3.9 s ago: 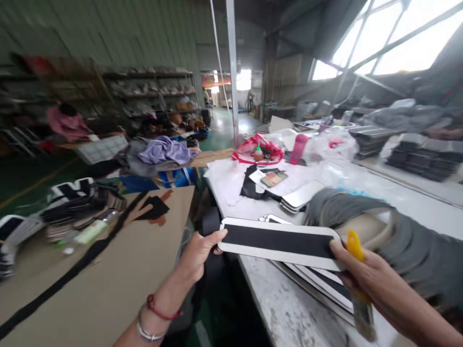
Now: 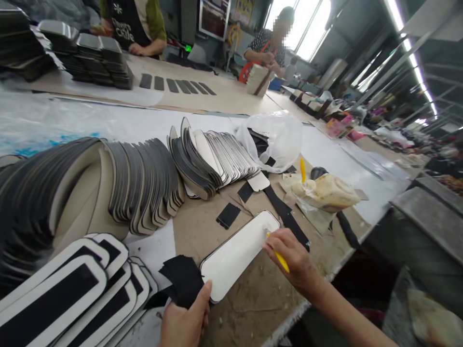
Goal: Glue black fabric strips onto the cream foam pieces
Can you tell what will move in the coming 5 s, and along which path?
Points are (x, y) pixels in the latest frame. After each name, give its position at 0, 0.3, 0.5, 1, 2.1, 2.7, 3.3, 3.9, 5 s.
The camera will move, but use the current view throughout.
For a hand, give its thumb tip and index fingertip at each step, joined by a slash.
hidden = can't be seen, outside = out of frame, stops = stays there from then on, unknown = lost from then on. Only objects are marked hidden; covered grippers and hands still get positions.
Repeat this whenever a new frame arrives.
yellow-handled glue brush: (276, 251) (281, 256) (267, 297) (270, 295) (243, 253) (221, 256) (274, 223) (263, 218) (282, 221)
bunch of black fabric strips: (184, 286) (183, 285) (183, 285) (184, 339) (181, 303) (180, 292) (185, 286) (182, 286) (170, 302)
black fabric strip: hidden hidden hidden hidden (250, 271) (245, 258) (245, 252) (241, 253) (237, 259)
right hand: (271, 244)/(265, 245) (272, 252)/(267, 253) (258, 289)/(252, 293) (251, 288)/(252, 297) (230, 270)/(241, 273) (220, 266)/(222, 265) (265, 232)/(270, 235) (261, 223)/(265, 221) (275, 220)/(277, 227)

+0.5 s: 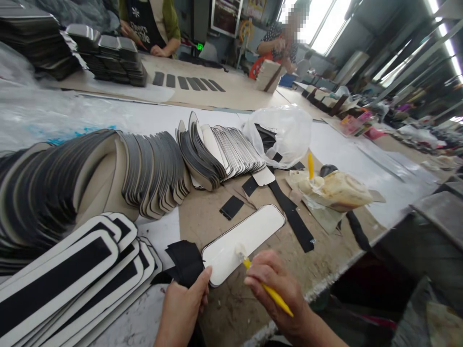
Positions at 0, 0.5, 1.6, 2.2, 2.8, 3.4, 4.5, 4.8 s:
yellow-handled glue brush: (263, 281) (265, 278) (243, 241) (222, 243) (277, 216) (266, 212) (286, 215) (296, 218)
bunch of black fabric strips: (185, 265) (182, 308) (182, 280) (182, 271) (187, 267) (184, 266) (172, 279) (169, 284)
black fabric strip: hidden hidden (249, 259) (245, 247) (247, 243) (241, 243) (237, 247) (241, 251)
left hand: (213, 265)/(207, 293) (209, 304)/(216, 316) (213, 275)/(209, 281) (209, 270)/(208, 278) (214, 265)/(211, 281) (215, 263)/(208, 294) (208, 273)/(194, 282) (207, 280)/(191, 283)
right hand: (255, 274)/(249, 277) (246, 269)/(248, 280) (229, 255)/(240, 260) (220, 253)/(223, 252) (266, 225)/(272, 228) (263, 216)/(268, 215) (278, 214)/(279, 221) (279, 216)/(286, 225)

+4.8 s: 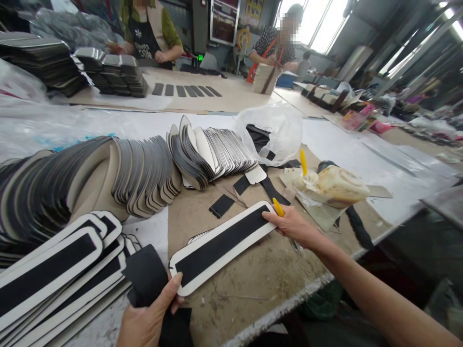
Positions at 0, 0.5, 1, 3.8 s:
yellow-handled glue brush: (281, 213) (294, 227) (281, 225) hidden
bunch of black fabric strips: (146, 278) (140, 287) (121, 311) (168, 264)
cream foam piece: (223, 247) (226, 255) (222, 247) outside
black fabric strip: (223, 247) (225, 253) (229, 240) outside
left hand: (184, 275)/(171, 279) (176, 284)/(164, 280) (154, 291)/(154, 297) (194, 261)/(191, 271)
right hand: (263, 211)/(272, 221) (272, 215)/(280, 221) (261, 217)/(271, 222) unknown

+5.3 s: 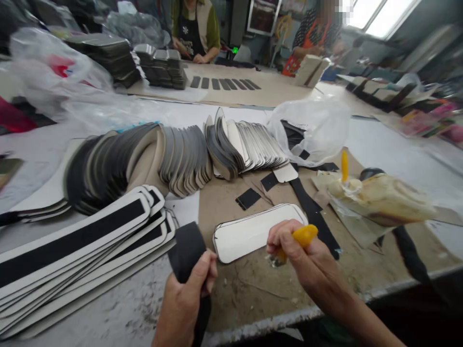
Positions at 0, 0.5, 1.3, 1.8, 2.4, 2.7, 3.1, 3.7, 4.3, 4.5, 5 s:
yellow-handled glue brush: (293, 244) (263, 271) (237, 228) (229, 234) (283, 221) (293, 212) (290, 212) (310, 209) (313, 227) (314, 229) (305, 251)
bunch of black fabric strips: (188, 255) (210, 282) (196, 249) (197, 245) (199, 240) (201, 238) (202, 239) (202, 238) (180, 259) (168, 265) (148, 282)
cream foam piece: (259, 232) (259, 232) (259, 232) (259, 232) (259, 232) (259, 232) (259, 232) (259, 233) (247, 241) stops
black fabric strip: hidden (238, 254) (261, 242) (259, 241) (256, 238) (251, 236) (248, 239) (249, 239) (247, 239) (249, 238) (250, 236)
left hand: (210, 254)/(212, 266) (239, 287)/(241, 300) (220, 251)/(217, 254) (219, 247)/(216, 255) (224, 244)/(218, 259) (225, 244)/(219, 265) (226, 244)/(219, 263) (227, 244)/(220, 261) (210, 256)/(204, 259) (199, 262)/(193, 264) (174, 274)/(174, 272)
right hand: (279, 237)/(272, 250) (241, 253)/(250, 262) (228, 240)/(235, 245) (227, 237)/(231, 238) (275, 227)/(278, 228) (289, 214)/(292, 216) (285, 215)/(289, 213) (301, 209)/(306, 212) (294, 220)/(299, 231) (290, 223)/(300, 229) (293, 226)/(301, 238)

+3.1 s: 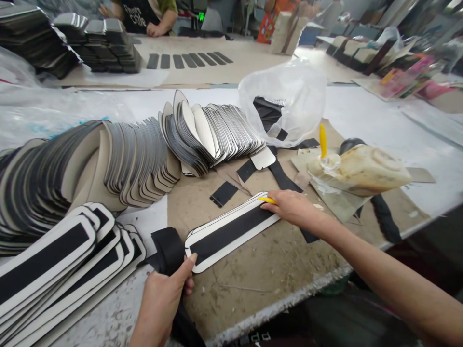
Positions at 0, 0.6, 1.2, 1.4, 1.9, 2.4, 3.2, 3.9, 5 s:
yellow-handled glue brush: (269, 200) (289, 195) (291, 216) (290, 220) (278, 251) (201, 228) (232, 233) (297, 205) (262, 234)
bunch of black fabric strips: (168, 253) (167, 253) (131, 290) (113, 303) (88, 330) (125, 291) (164, 250) (168, 250) (167, 255)
cream foam piece: (233, 232) (235, 232) (216, 249) (222, 244) (217, 246) (153, 254) (27, 270) stops
black fabric strip: (233, 232) (234, 232) (223, 241) (227, 238) (222, 240) (162, 249) (27, 270) stops
left hand: (197, 253)/(192, 274) (197, 253)/(193, 271) (169, 278)/(166, 279) (154, 290)/(152, 290) (120, 314)/(126, 306) unknown
right hand: (264, 205)/(269, 202) (279, 197)/(285, 199) (271, 211)/(278, 221) (265, 217)/(277, 220) (263, 226)/(274, 235) (174, 203)/(188, 218) (223, 222)/(231, 225) (289, 198)/(289, 205) (252, 227)/(253, 232)

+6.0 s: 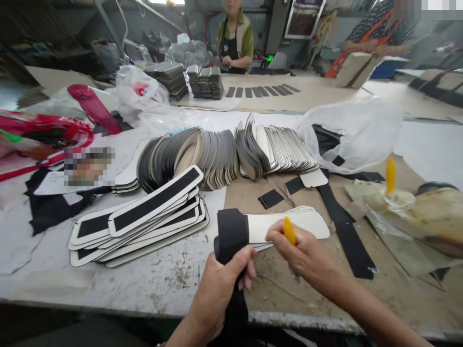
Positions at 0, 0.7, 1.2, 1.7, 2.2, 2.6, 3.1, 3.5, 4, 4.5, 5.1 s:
yellow-handled glue brush: (292, 241) (327, 230) (253, 217) (249, 217) (248, 219) (296, 226) (317, 219) (313, 218) (336, 217) (354, 224) (378, 243)
bunch of black fabric strips: (231, 239) (219, 259) (221, 217) (221, 215) (224, 215) (222, 215) (222, 217) (222, 218) (222, 217) (222, 217) (209, 222)
cream foam piece: (282, 227) (282, 227) (282, 227) (282, 227) (282, 227) (282, 227) (282, 227) (282, 227) (279, 225) (282, 225) (295, 222)
black fabric strip: hidden (314, 270) (281, 243) (280, 242) (284, 245) (273, 232) (275, 228) (273, 229) (275, 229) (282, 224) (294, 221)
left hand: (252, 244)/(255, 259) (241, 264)/(239, 267) (239, 224)/(236, 229) (239, 223)/(236, 228) (243, 224)/(240, 229) (242, 225)/(238, 235) (243, 225)/(235, 244) (244, 226)/(236, 240) (243, 226)/(234, 242) (242, 227)/(236, 244) (226, 221)/(227, 238)
right hand: (272, 233)/(279, 247) (299, 219)/(309, 233) (248, 222)/(252, 227) (247, 221)/(251, 224) (247, 222)/(251, 224) (287, 229)/(293, 233) (311, 220)/(316, 221) (309, 221)/(313, 220) (321, 216)/(331, 224) (329, 217)/(341, 232) (345, 221)/(357, 232)

